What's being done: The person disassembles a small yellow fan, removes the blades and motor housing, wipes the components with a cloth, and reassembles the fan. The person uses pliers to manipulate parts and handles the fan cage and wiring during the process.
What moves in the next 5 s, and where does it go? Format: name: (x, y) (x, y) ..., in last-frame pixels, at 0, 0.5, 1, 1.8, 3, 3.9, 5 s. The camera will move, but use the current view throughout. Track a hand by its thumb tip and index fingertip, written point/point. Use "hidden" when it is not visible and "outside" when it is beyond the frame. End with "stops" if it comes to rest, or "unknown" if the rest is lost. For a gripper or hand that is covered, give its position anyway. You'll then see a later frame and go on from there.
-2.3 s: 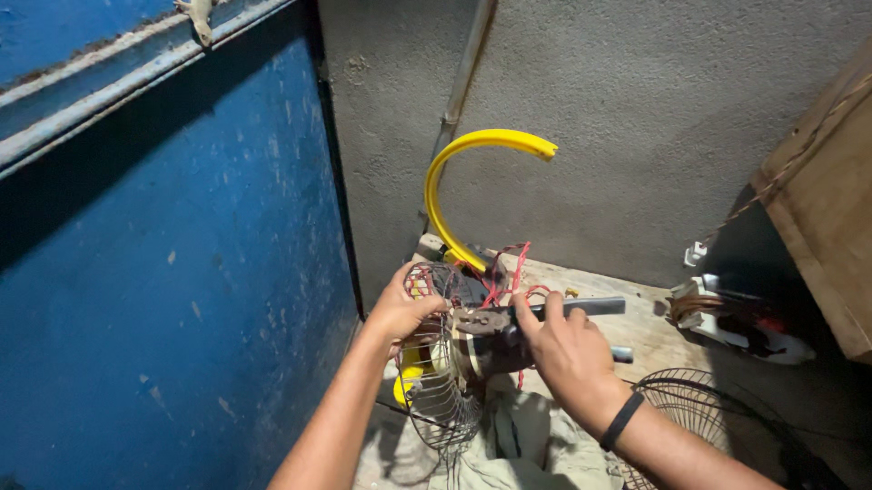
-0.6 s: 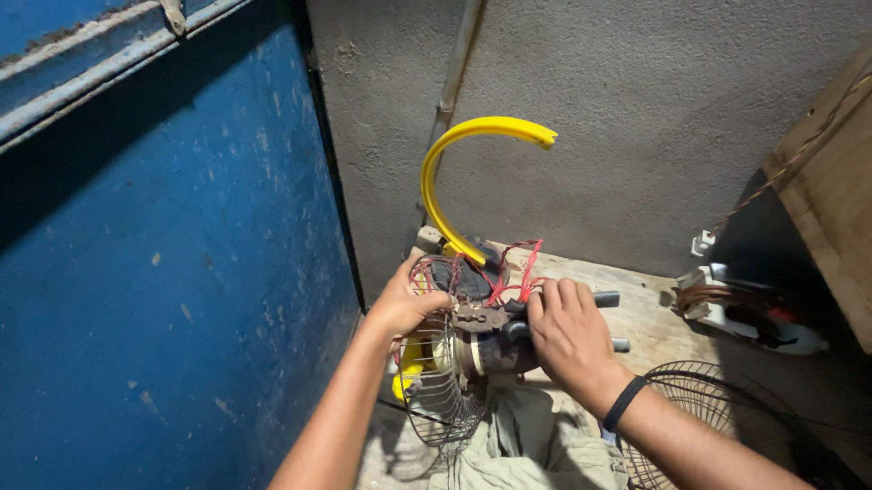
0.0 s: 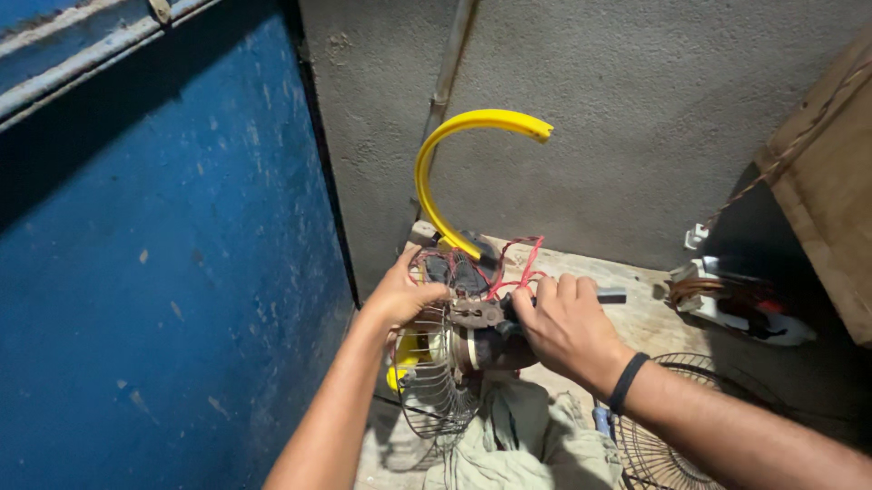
black-handled pliers: (510, 313) (530, 335) (534, 341) (543, 353) (605, 404) (598, 408) (621, 307)
black wire rear fan guard: (433, 351) (441, 351) (439, 353) (441, 353) (488, 346) (476, 348) (472, 343)
fan motor with yellow blades: (470, 346) (479, 354) (481, 356) (483, 359) (515, 383) (511, 381) (511, 369)
left hand: (446, 292)/(420, 247) (470, 300)/(447, 242) (470, 302)/(458, 247) (474, 304)/(459, 246) (532, 333)/(517, 266) (530, 325)/(508, 270) (435, 301)/(430, 297)
right hand: (537, 318)/(536, 298) (551, 363)/(548, 335) (556, 368)/(551, 339) (575, 376)/(568, 333) (611, 431)/(611, 389) (596, 440)/(602, 411) (618, 329)/(636, 330)

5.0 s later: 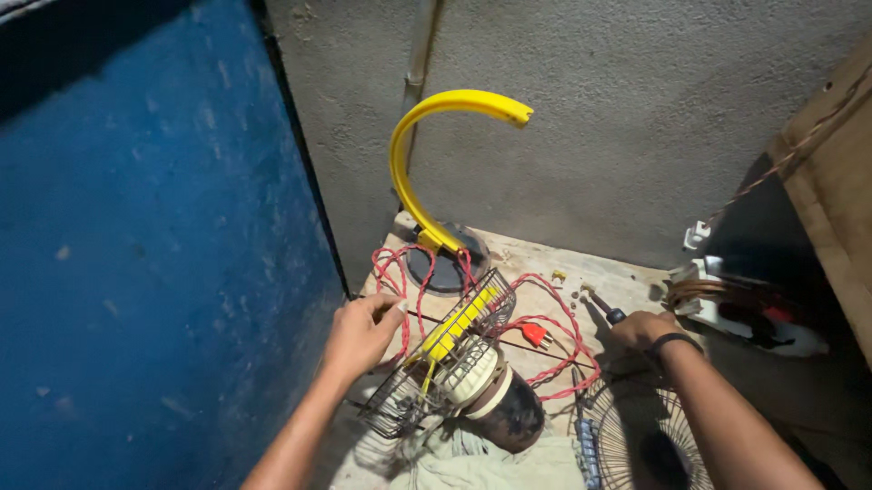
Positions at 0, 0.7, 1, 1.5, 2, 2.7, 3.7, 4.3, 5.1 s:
black-handled pliers: (613, 314) (608, 471) outside outside outside outside hidden hidden hidden
black wire rear fan guard: (441, 354) (450, 363) (454, 347) (464, 349) (456, 348) (462, 347) (452, 336) (469, 345) (483, 335)
fan motor with yellow blades: (482, 384) (482, 384) (481, 388) (488, 390) (476, 390) (486, 380) (481, 361) (497, 350) (490, 382)
left hand: (401, 308)/(398, 303) (354, 392)/(354, 372) (384, 422)/(381, 409) (390, 414)/(389, 398) (361, 409)/(387, 388) (366, 409)/(394, 389) (436, 413)/(433, 384) (455, 404)/(457, 361) (439, 388)/(431, 361)
right hand: (613, 336)/(633, 336) outside/(632, 473) outside (510, 462)/(511, 456) (414, 417)/(434, 406) (596, 359)/(606, 354) (519, 366)/(532, 317) (504, 394)/(541, 326) (491, 421)/(546, 346)

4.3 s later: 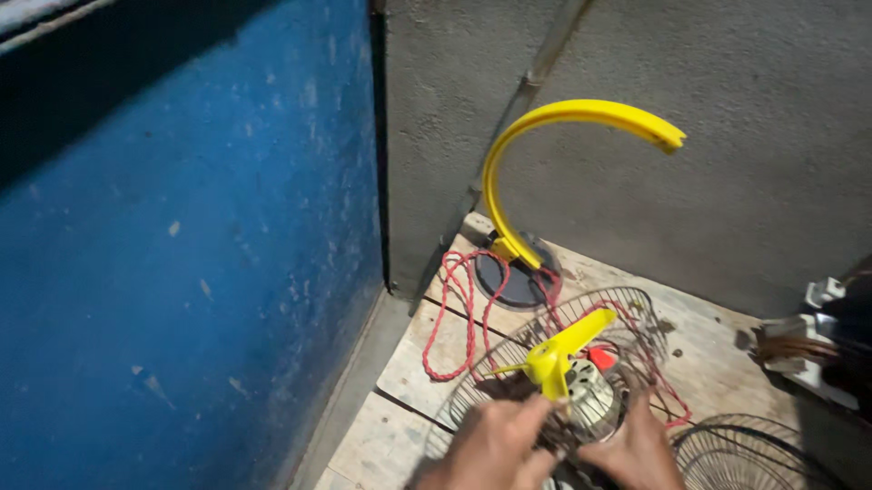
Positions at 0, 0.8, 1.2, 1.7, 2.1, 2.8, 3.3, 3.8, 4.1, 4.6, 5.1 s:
black wire rear fan guard: (559, 388) (585, 384) (603, 420) (612, 403) (614, 415) (581, 418) (557, 415) (552, 416) (549, 413) (566, 419) (553, 434)
fan motor with yellow blades: (586, 397) (580, 434) (596, 426) (595, 413) (596, 407) (561, 399) (537, 390) (541, 394) (533, 387) (543, 385) (527, 349)
left hand: (546, 457)/(551, 408) (533, 438)/(522, 402) outside/(568, 489) outside outside outside/(540, 464) outside/(565, 482) (530, 426)/(514, 378) (557, 400)/(552, 378) (563, 400)/(544, 341) (540, 355)/(530, 325)
right hand: (572, 439)/(620, 371) (567, 473)/(631, 397) (582, 471)/(641, 402) (596, 478)/(625, 417) (586, 464)/(605, 412) (572, 443)/(587, 410) (538, 451)/(536, 433) (531, 440)/(536, 411) (527, 436)/(538, 405) (603, 446)/(599, 400) (703, 451)/(627, 417)

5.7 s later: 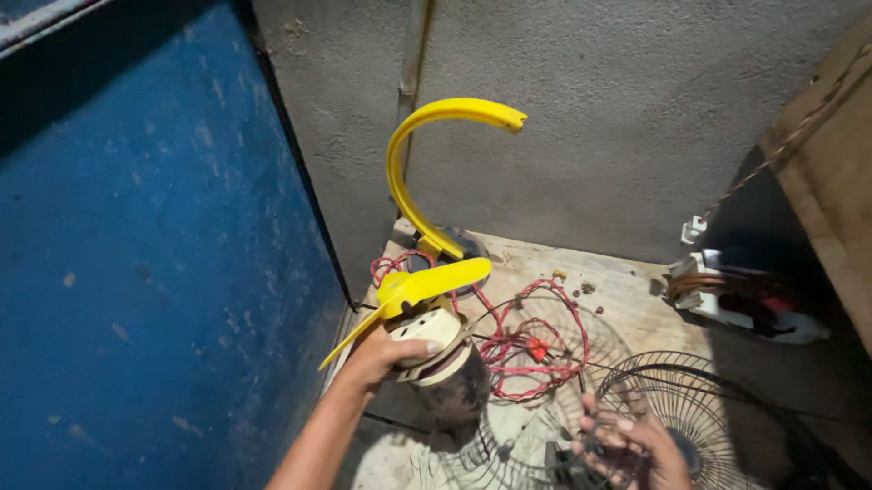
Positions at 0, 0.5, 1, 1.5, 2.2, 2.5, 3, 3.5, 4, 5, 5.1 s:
black wire rear fan guard: (545, 402) (553, 378) (546, 376) (594, 352) (577, 355) (570, 359) (561, 358) (558, 360) (580, 355) (548, 359) (549, 362)
fan motor with yellow blades: (433, 343) (407, 373) (404, 373) (404, 389) (411, 396) stops
red twisted power cord with plug: (534, 351) (534, 351) (534, 351) (534, 351) (534, 351) (534, 351) (534, 351) (546, 372) (527, 376) (504, 348) (503, 348)
left hand: (431, 350)/(435, 318) (374, 384)/(402, 325) (375, 394)/(402, 334) (375, 390)/(405, 348) (390, 386)/(411, 360) (395, 382)/(405, 370) (474, 368)/(451, 355) (535, 370)/(534, 376) (414, 383)/(427, 401) (541, 386)/(531, 359) (539, 375)/(533, 362)
right hand: (624, 422)/(615, 389) (631, 413)/(616, 380) (618, 423)/(618, 374) (672, 401)/(669, 360) (653, 408)/(650, 369) (637, 407)/(636, 368) (626, 404)/(626, 364) (617, 405)/(628, 362) (655, 415)/(661, 370) (611, 411)/(613, 371) (612, 413)/(615, 372)

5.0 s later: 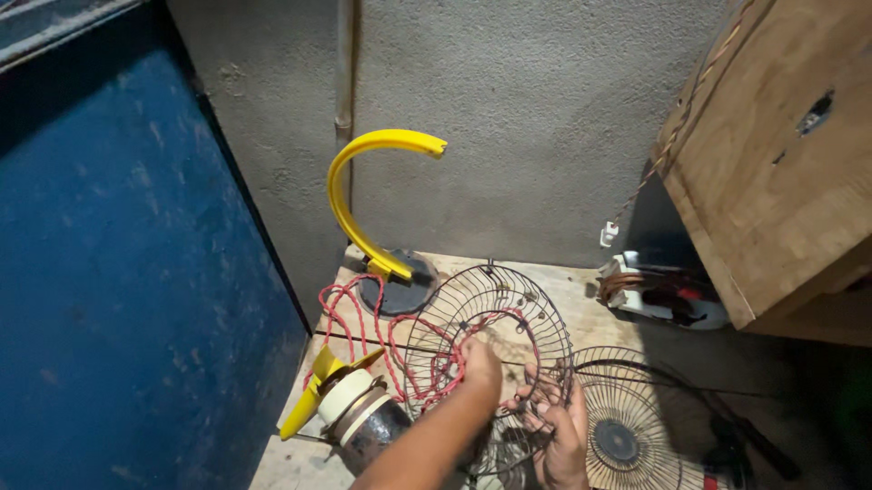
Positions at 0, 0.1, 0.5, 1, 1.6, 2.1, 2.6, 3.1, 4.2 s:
black wire rear fan guard: (488, 365) (489, 367) (519, 363) (529, 368) (529, 338) (505, 345) (504, 357) (498, 358) (495, 351)
red twisted power cord with plug: (450, 359) (449, 359) (491, 359) (407, 354) (411, 389) (444, 362) (429, 355) (440, 352) (363, 374)
left hand: (493, 393)/(483, 369) (490, 383)/(485, 371) (477, 353)/(470, 347) (362, 339)/(362, 311) (305, 445)/(304, 419) (466, 406)/(440, 390) (510, 399)/(476, 368) (492, 367)/(494, 363) (243, 441)/(279, 427)
right hand: (545, 406)/(547, 369) (546, 407)/(548, 370) (583, 403)/(581, 366) (595, 401)/(599, 363) (614, 393)/(607, 340) (592, 405)/(563, 338) (579, 418)/(581, 349) (576, 417)/(572, 350) (574, 386)/(565, 341)

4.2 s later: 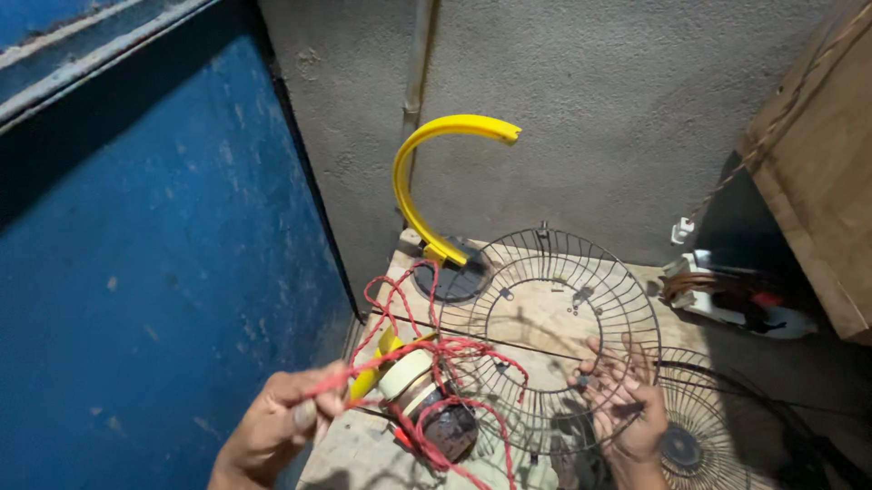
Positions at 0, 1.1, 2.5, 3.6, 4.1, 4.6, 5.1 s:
black wire rear fan guard: (548, 340) (519, 341) (569, 316) (505, 299) (531, 300) (526, 269) (526, 207)
red twisted power cord with plug: (422, 351) (451, 351) (435, 364) (441, 325) (456, 329) (468, 320) (482, 295)
left hand: (312, 404)/(342, 395) (521, 342)/(523, 319) (338, 453)/(340, 415) (401, 308)/(389, 305) (412, 321)/(408, 335) (439, 346)/(427, 347) (464, 370)/(446, 358)
right hand: (633, 380)/(622, 335) (608, 390)/(602, 319) (666, 368)/(662, 306) (575, 342)/(584, 278) (599, 336)/(606, 285) (584, 313)/(596, 263) (599, 271)/(589, 221)

